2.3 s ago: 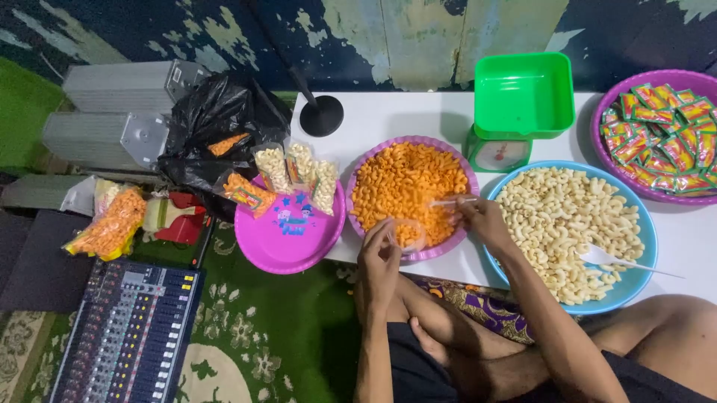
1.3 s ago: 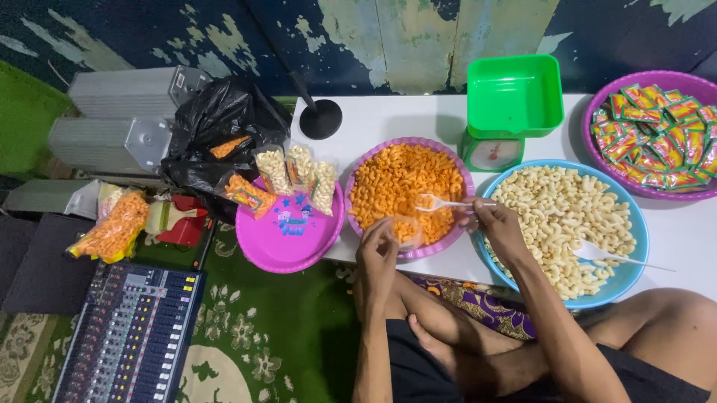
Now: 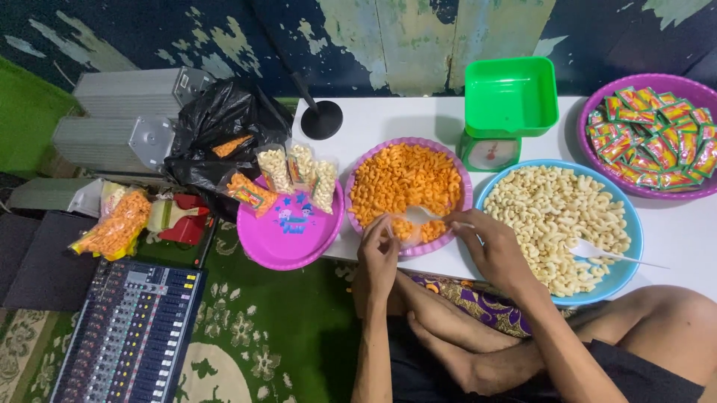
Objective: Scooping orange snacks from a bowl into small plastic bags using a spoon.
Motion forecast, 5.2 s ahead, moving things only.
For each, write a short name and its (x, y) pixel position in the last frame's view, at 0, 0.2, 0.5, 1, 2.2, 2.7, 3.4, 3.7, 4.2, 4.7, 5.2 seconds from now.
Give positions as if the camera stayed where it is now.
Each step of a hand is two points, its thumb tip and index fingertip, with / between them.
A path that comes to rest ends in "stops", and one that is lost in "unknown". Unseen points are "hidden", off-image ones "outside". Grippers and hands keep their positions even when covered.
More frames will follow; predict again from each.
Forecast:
white plastic spoon: (431, 218) (426, 229) (424, 228) (422, 231) (423, 231) (445, 216) (444, 202) (448, 202) (449, 207) (457, 202) (437, 211)
right hand: (456, 228)/(443, 218) (447, 236)/(439, 229) (443, 233)/(434, 228) (444, 235)/(433, 233) (448, 244)/(436, 235) (477, 220)/(465, 226) (439, 196)/(437, 219) (469, 196)/(457, 201) (477, 204)/(463, 205) (488, 200)/(474, 201) (467, 205)/(451, 214)

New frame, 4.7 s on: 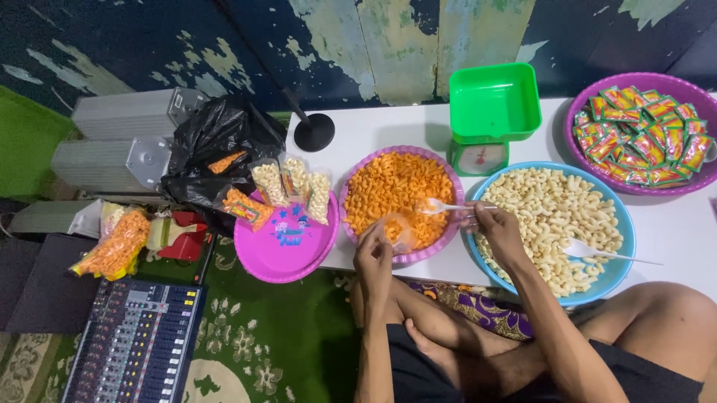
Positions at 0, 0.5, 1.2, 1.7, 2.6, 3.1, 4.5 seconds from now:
white plastic spoon: (448, 207) (428, 217) (413, 233) (411, 231) (410, 231) (405, 239) (438, 207)
right hand: (478, 204)/(465, 205) (456, 210)/(441, 219) (436, 231)/(430, 236) (430, 235)/(422, 231) (435, 227)/(423, 226) (435, 237)/(424, 240) (461, 202)/(450, 205)

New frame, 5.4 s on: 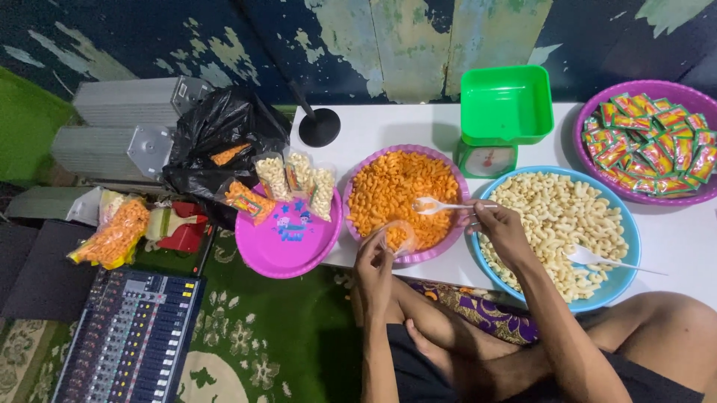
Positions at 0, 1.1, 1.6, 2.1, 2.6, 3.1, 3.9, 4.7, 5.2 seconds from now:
white plastic spoon: (444, 206) (445, 218) (443, 222) (426, 228) (417, 243) (417, 236) (414, 237) (446, 226) (452, 223)
right hand: (479, 204)/(467, 203) (472, 210)/(459, 222) (473, 214)/(460, 224) (446, 229)/(435, 230) (440, 241)/(432, 248) (436, 234)/(433, 243) (441, 238)/(430, 236) (447, 218)/(448, 240) (474, 216)/(464, 230)

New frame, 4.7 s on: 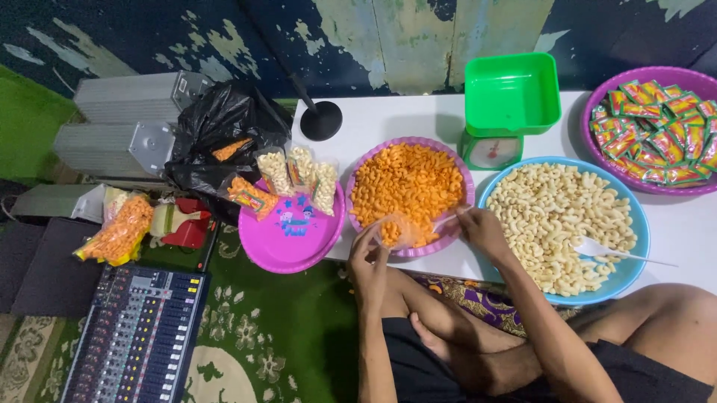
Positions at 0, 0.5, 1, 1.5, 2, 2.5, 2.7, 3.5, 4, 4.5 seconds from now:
white plastic spoon: (447, 219) (453, 216) (451, 213) (437, 215) (420, 233) (422, 228) (423, 226) (451, 219) (453, 215) (450, 210)
small clear plastic bag: (397, 233) (396, 232) (402, 233) (403, 234) (403, 236) (404, 234) (405, 234) (407, 233) (408, 223) (409, 227)
left hand: (385, 250)/(379, 225) (391, 248)/(384, 223) (397, 247)/(391, 223) (397, 247)/(391, 224) (393, 248)/(388, 225) (394, 249)/(391, 226) (393, 248)/(390, 226) (392, 248)/(392, 228) (400, 238)/(395, 211) (399, 235)/(393, 215)
right hand: (448, 211)/(449, 233) (475, 209)/(465, 223) (483, 206)/(469, 216) (457, 216)/(448, 218) (440, 228)/(434, 239) (444, 224)/(437, 233) (445, 220)/(439, 229) (455, 211)/(458, 229) (479, 209)/(467, 219) (480, 206)/(469, 214)

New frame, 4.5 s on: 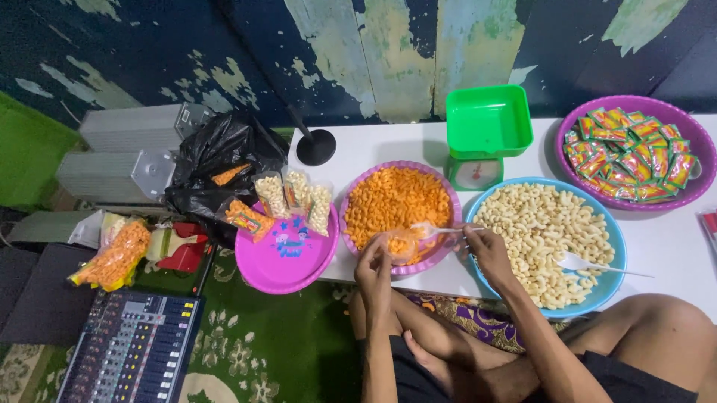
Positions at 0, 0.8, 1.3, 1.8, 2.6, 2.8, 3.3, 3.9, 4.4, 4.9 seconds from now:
white plastic spoon: (439, 229) (427, 235) (413, 236) (424, 239) (423, 238) (451, 226) (435, 242) (444, 236) (445, 237) (444, 227)
right hand: (466, 225)/(457, 233) (456, 230)/(449, 248) (435, 246)/(420, 241) (438, 244)/(433, 246) (444, 240)/(440, 243) (464, 218)/(462, 226) (438, 238)/(440, 256) (468, 229)/(461, 240) (470, 229)/(463, 241) (477, 219)/(467, 231)

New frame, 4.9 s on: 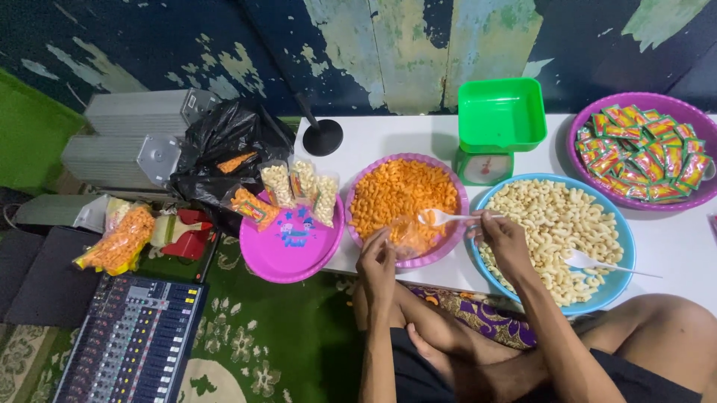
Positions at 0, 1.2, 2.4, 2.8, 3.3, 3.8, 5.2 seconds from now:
white plastic spoon: (451, 217) (426, 233) (422, 230) (420, 232) (413, 236) (446, 224) (419, 228)
right hand: (485, 210)/(475, 222) (442, 228)/(445, 242) (439, 223)/(439, 240) (437, 227)/(438, 240) (442, 234)/(431, 239) (454, 221)/(456, 234) (436, 225)/(435, 240)

